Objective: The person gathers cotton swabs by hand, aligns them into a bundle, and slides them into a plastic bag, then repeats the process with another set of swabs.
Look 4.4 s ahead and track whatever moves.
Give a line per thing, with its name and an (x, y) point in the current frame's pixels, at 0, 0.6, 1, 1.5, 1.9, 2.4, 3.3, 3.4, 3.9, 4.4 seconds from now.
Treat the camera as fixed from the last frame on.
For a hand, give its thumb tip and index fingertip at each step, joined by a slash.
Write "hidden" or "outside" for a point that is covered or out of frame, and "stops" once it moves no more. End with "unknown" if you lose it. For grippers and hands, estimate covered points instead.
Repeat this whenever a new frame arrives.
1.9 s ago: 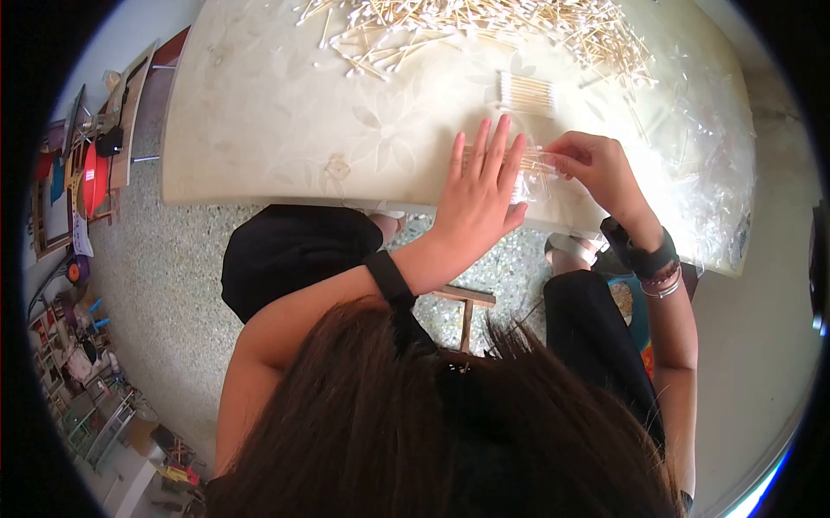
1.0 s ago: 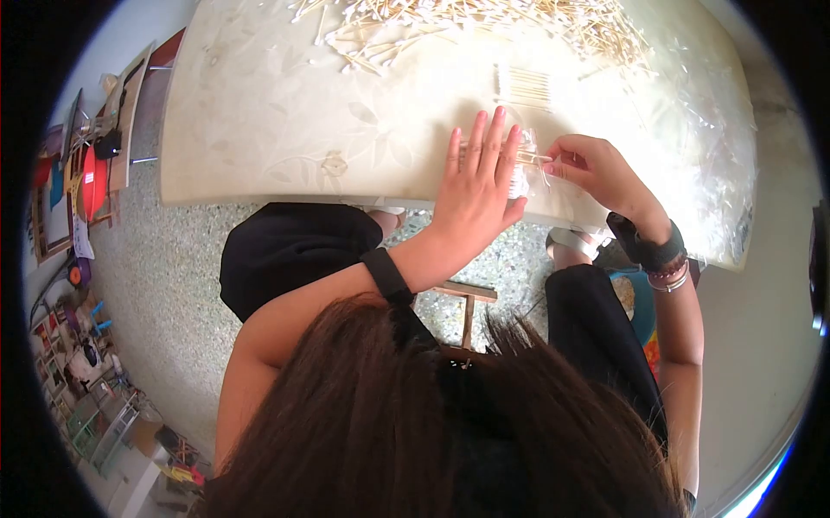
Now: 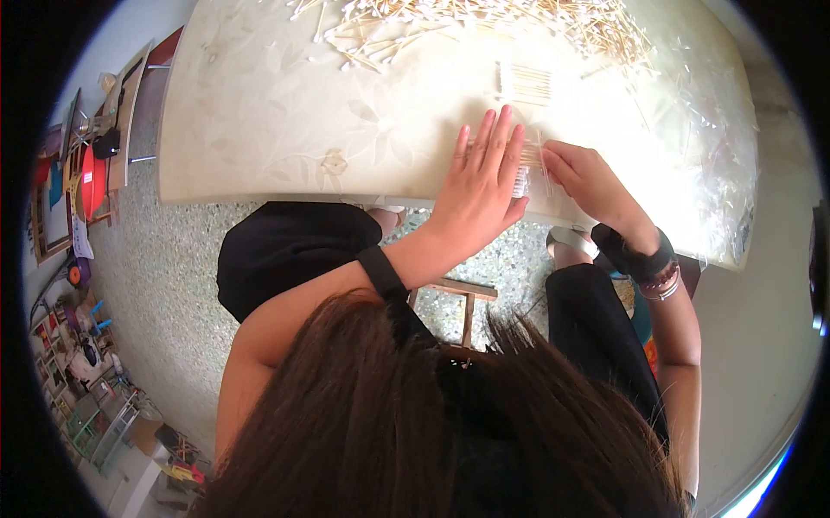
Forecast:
left hand: (522, 198)/(519, 126) (509, 197)/(495, 124) (509, 198)/(498, 128) (510, 197)/(501, 128) unknown
right hand: (543, 153)/(550, 170) (533, 149)/(541, 163) (535, 156)/(552, 182) (540, 165)/(550, 171) (545, 165)/(553, 161) (540, 156)/(547, 180) (536, 151)/(543, 168) (542, 159)/(545, 175) (543, 164)/(546, 175) (539, 163)/(542, 193)

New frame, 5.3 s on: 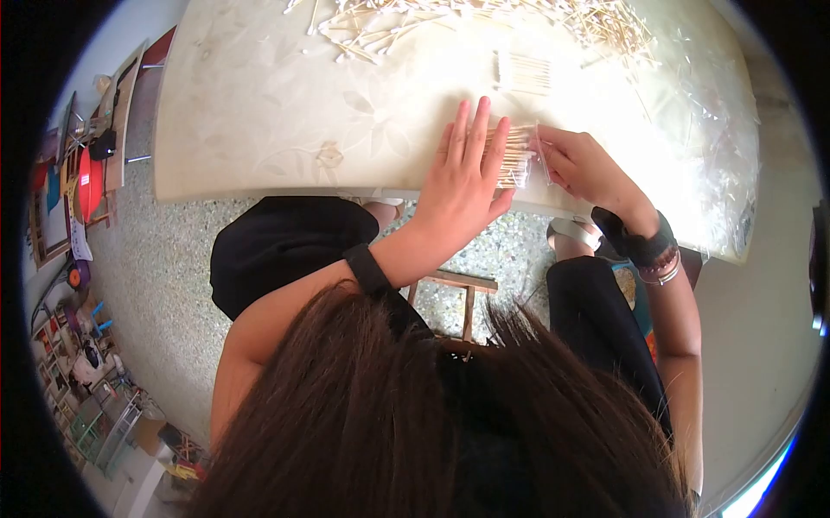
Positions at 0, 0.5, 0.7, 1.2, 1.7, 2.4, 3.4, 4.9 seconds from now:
clear plastic bag of cotton swabs: (508, 155) (508, 155) (507, 156) (504, 158) (501, 157) (502, 158) (494, 155) (367, 133)
left hand: (508, 189)/(503, 119) (509, 189)/(503, 118) (509, 188)/(502, 117) (508, 188)/(497, 115) (510, 190)/(494, 113) (521, 198)/(495, 114) (524, 204)/(512, 117) (437, 107)/(446, 58)
right hand: (543, 139)/(544, 154) (542, 139)/(540, 154) (545, 127)/(542, 138) (524, 131)/(523, 131) (529, 136)/(528, 146) (532, 162)/(527, 177) (527, 177)/(524, 194) (534, 121)/(536, 61)

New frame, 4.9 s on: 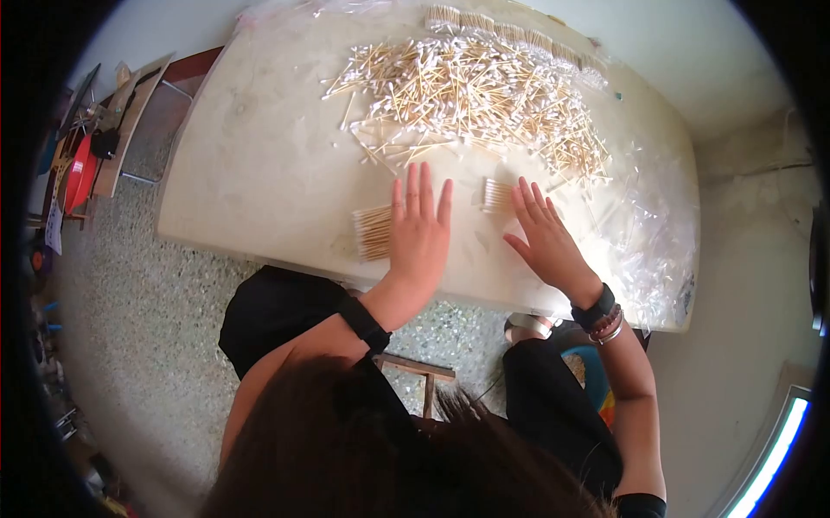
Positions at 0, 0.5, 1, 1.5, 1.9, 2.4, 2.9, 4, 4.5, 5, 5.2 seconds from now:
small bundle of cotton swabs: (502, 197) (502, 197) (507, 203) (502, 203) (499, 203) (505, 202) (507, 203) (509, 208) (512, 212) stops
left hand: (436, 219)/(450, 181) (500, 265)/(500, 210) (500, 258)/(499, 205) unknown
right hand: (507, 236)/(515, 188) (507, 251)/(515, 204) (566, 204)/(554, 183) (556, 196)/(556, 189) (507, 208)/(510, 197) (524, 225)/(527, 188) (515, 252)/(524, 207) (510, 240)/(515, 195) (521, 238)/(524, 190) (522, 235)/(517, 213) (521, 235)/(516, 215)

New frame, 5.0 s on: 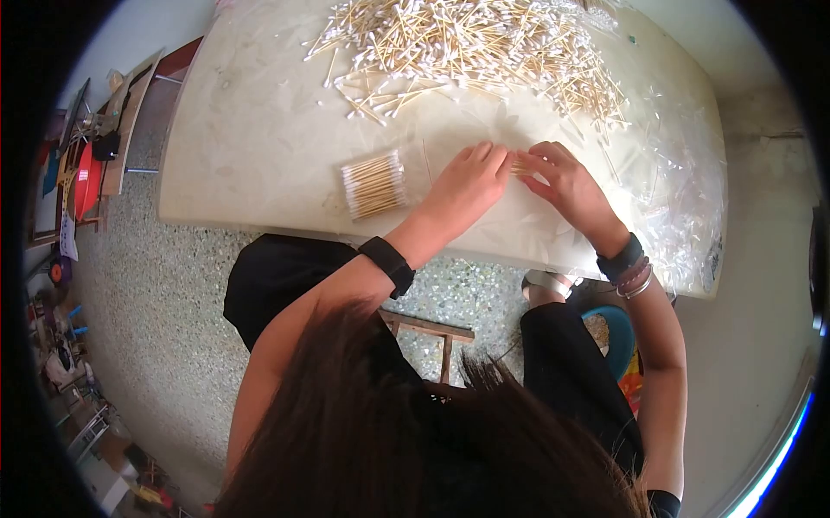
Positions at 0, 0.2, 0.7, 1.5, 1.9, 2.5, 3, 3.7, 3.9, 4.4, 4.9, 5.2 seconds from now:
small bundle of cotton swabs: (516, 164) (516, 163) (511, 165) (514, 179) (512, 181) (514, 183) (520, 178) (525, 182) (521, 183) (530, 205) (519, 199) (526, 210)
left hand: (488, 180)/(506, 152) (489, 182)/(505, 154) (489, 181)/(507, 156) (490, 191)/(507, 166) (493, 193)/(510, 170) (494, 195)/(510, 175) (504, 184)/(505, 176) (517, 146)/(492, 185) (513, 145)/(490, 187) (528, 165)/(500, 192) (516, 159)/(485, 178) (515, 175)/(496, 181)
right hand: (531, 182)/(522, 157) (529, 182)/(521, 159) (525, 178)/(520, 164) (531, 191)/(527, 174) (526, 193)/(526, 181) (529, 199)/(529, 187) (526, 162)/(534, 197) (526, 167)/(536, 180) (517, 172)/(525, 186) (521, 172)/(517, 216) (529, 198)/(520, 206) (530, 184)/(509, 226)

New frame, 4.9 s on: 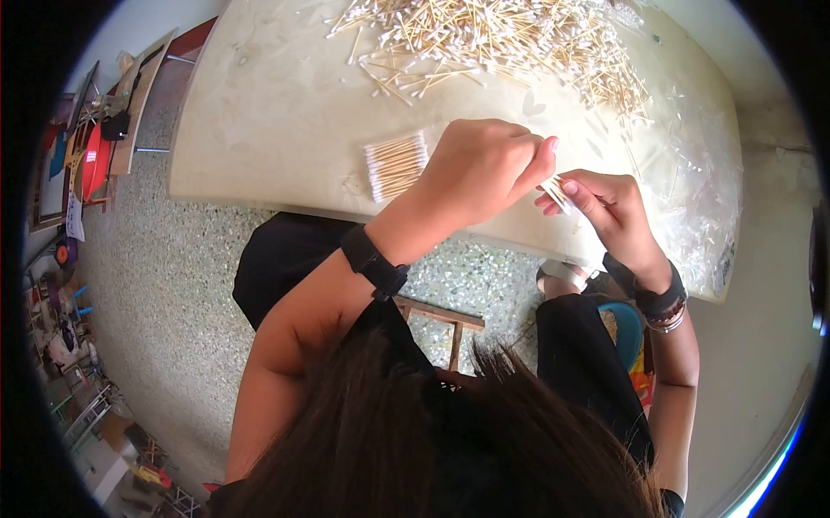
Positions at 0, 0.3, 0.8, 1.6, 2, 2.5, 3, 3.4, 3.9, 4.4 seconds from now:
small bundle of cotton swabs: (550, 188) (559, 199) (561, 217) (551, 174) (553, 174) (560, 181) (560, 175) (567, 206) (563, 181) (559, 180)
left hand: (551, 147)/(517, 164) (550, 163)/(530, 168) (555, 194)/(527, 189) (537, 135)/(518, 181) (539, 141)/(518, 187) (548, 162)/(521, 171) (543, 143)/(519, 172) (553, 203)/(524, 201) (557, 164)/(528, 182) (544, 146)/(521, 186)
right hand: (561, 188)/(549, 195) (563, 173)/(539, 214) (541, 199)/(570, 240) (564, 163)/(571, 179) (565, 163)/(572, 181) (566, 155)/(575, 214) (574, 145)/(570, 198) (554, 172)/(578, 224) (573, 155)/(570, 197) (574, 155)/(577, 184)

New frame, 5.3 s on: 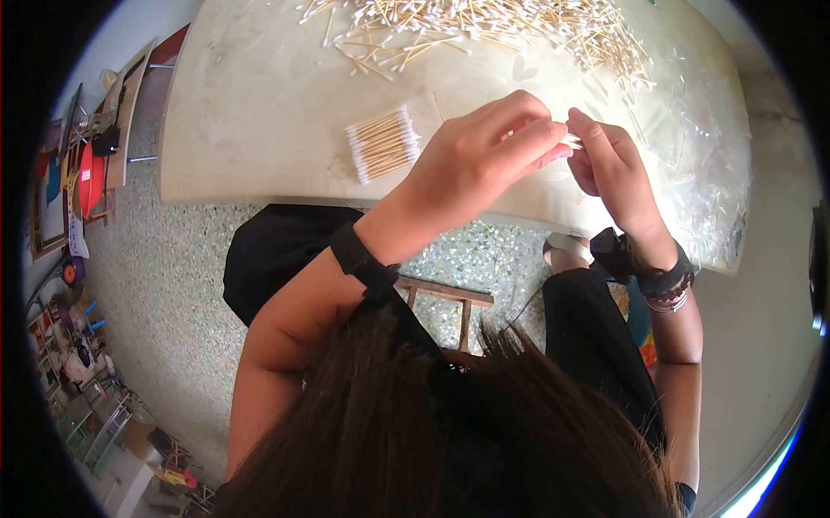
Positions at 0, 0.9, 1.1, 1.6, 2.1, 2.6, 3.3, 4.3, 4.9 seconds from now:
small bundle of cotton swabs: (565, 139) (556, 123) (552, 133) (551, 136) (547, 186) (544, 153) (541, 175) (557, 156) (559, 161)
left hand: (551, 150)/(559, 134) (551, 132)/(533, 90) (548, 135)/(553, 91) (545, 130)/(554, 84) (549, 167)/(530, 152) (539, 113)/(515, 151) (548, 137)/(528, 155) (546, 156)/(544, 146) (547, 166)/(549, 152)
right hand: (572, 109)/(574, 163) (563, 116)/(585, 160) (557, 126)/(579, 167) (555, 125)/(573, 167) (532, 162)/(570, 201) (547, 122)/(547, 179) (529, 143)/(551, 198) (553, 136)/(570, 180) (553, 140)/(575, 180)

